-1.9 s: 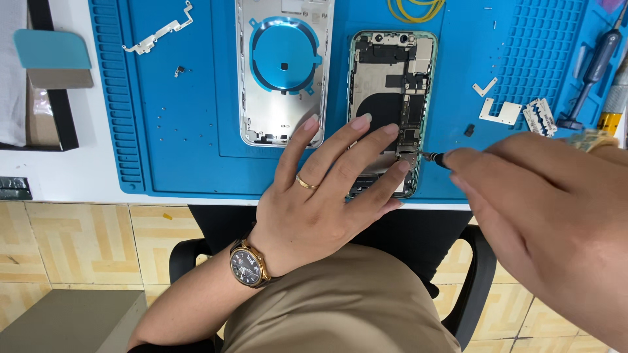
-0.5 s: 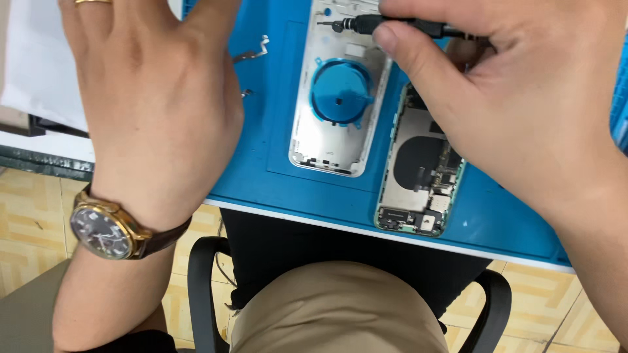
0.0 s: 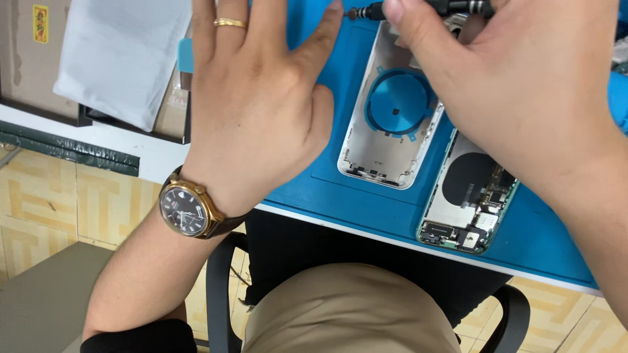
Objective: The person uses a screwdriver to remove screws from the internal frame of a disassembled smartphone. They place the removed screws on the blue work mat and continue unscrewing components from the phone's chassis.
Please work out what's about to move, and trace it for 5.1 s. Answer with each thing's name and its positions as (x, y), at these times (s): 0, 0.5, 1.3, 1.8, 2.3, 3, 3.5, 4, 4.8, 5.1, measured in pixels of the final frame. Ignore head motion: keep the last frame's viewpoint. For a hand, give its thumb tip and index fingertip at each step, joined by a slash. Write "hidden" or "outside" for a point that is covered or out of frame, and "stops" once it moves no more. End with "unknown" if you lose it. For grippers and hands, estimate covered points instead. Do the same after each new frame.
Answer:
black precision screwdriver: (521, 159) (559, 249) (599, 291) outside outside (548, 271) (547, 272) (518, 277) outside (545, 265)
silver metal tweezers: hidden hidden hidden outside outside (518, 225) (513, 225) (495, 223) outside outside
left hand: (307, 71)/outside (404, 181)/(421, 171) (457, 301)/(459, 244) (444, 256)/(434, 192) (481, 238)/(488, 207) (473, 248)/(485, 218) (471, 246)/(485, 219) (470, 245)/(487, 214) (483, 251)/(474, 219) (492, 252)/(474, 220)

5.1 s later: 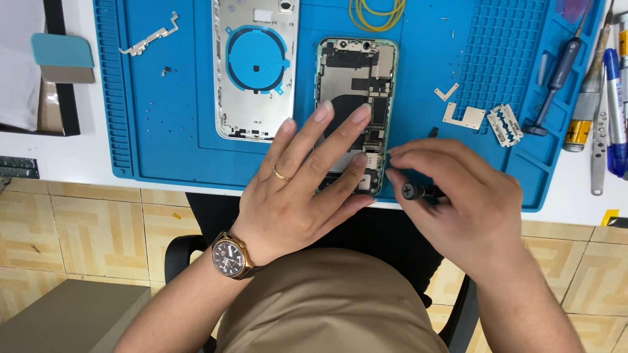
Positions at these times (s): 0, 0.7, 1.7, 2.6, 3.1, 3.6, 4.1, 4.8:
black precision screwdriver: (422, 192) (418, 185) (460, 178) (464, 199) (466, 212) (453, 213) (396, 182) (404, 191)
small SIM card tray: (387, 159) (380, 159) (404, 152) hidden hidden hidden hidden hidden
left hand: (376, 191)/(360, 164) (372, 188)/(354, 162) (358, 191)/(363, 143) (340, 187)/(347, 152) (376, 194)/(360, 164) (376, 196)/(364, 162) (377, 202)/(348, 164) (372, 204)/(349, 176)
right hand: (390, 170)/(395, 162) (397, 163)/(393, 160) (423, 165)/(429, 141) outside (444, 212)/(458, 192) (422, 204)/(430, 191) (414, 212)/(414, 187) (429, 235)/(404, 199)

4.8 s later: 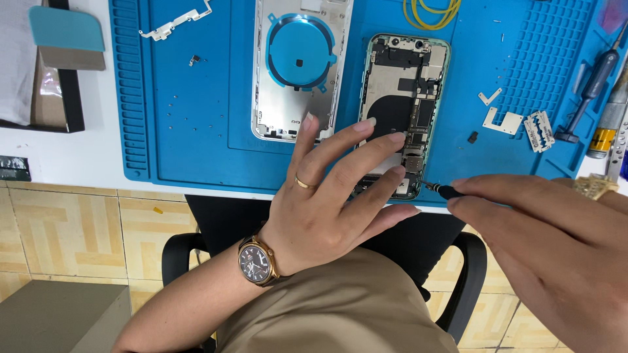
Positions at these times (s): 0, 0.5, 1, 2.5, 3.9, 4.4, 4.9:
black precision screwdriver: (449, 193) (446, 202) (452, 188) (457, 187) (525, 200) hidden hidden
left hand: (420, 207)/(397, 178) (413, 181)/(409, 182) (403, 184)/(396, 183) (409, 166)/(412, 170) outside outside (138, 60)/(203, 10)
right hand: (477, 239)/(451, 202) (467, 261)/(451, 202) (467, 223)/(464, 190) (466, 228)/(468, 195) (531, 212)/(531, 195) unknown

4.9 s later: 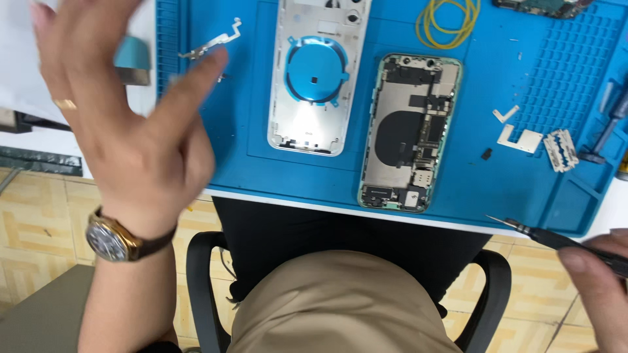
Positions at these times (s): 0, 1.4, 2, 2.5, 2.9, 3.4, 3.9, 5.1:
black precision screwdriver: hidden (513, 232) (546, 176) (544, 197) (437, 194) outside outside outside
grey and yellow screwdriver: hidden hidden hidden hidden hidden outside outside (499, 207)
left hand: (168, 80)/(223, 37) (416, 203)/(415, 161) (409, 210)/(397, 174) (393, 184)/(390, 170) (411, 174)/(404, 173) (414, 202)/(395, 193) (410, 184)/(409, 182) (407, 219)/(397, 210)

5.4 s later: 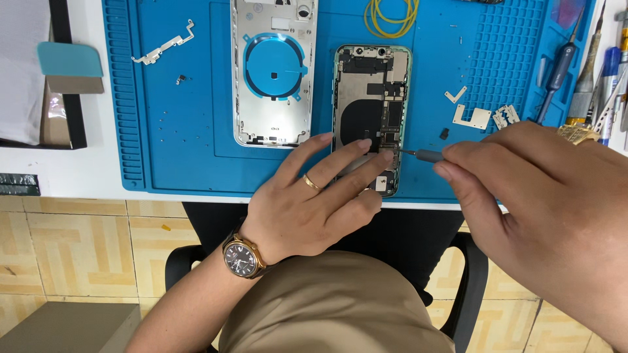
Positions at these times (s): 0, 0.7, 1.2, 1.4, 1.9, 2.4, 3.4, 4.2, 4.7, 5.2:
grey and yellow screwdriver: (432, 156) (427, 154) (463, 164) (471, 160) (419, 153) (425, 157) (424, 156) (417, 156) (424, 156) (445, 161)
left hand: (383, 200)/(371, 194) (382, 203)/(372, 196) (373, 189)/(354, 187) (368, 169)/(362, 170) (368, 164)/(363, 169) stops
right hand: (445, 173)/(448, 152) (442, 181)/(442, 156) (442, 181)/(415, 137) (440, 189)/(417, 140) (451, 187)/(427, 149) (459, 190)/(434, 156) (456, 187)/(433, 155) (432, 200)/(423, 154) (443, 192)/(421, 146) (454, 183)/(442, 162)

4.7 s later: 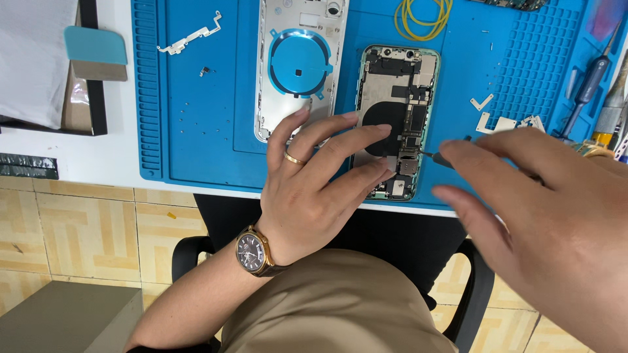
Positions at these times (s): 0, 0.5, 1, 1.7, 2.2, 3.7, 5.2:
grey and yellow screwdriver: (444, 160) (466, 167) (459, 160) (417, 167) (443, 188) hidden (461, 173)
left hand: (389, 164)/(381, 169) (387, 162)/(383, 166) (399, 173)/(385, 182) (394, 180)/(391, 188) (388, 200)/(394, 199) unknown
right hand: (462, 198)/(442, 150) (474, 189)/(462, 167) (442, 157)/(441, 150) (436, 160)/(434, 153) (411, 195)/(433, 164) (519, 231)/(517, 234) (432, 170)/(431, 162)

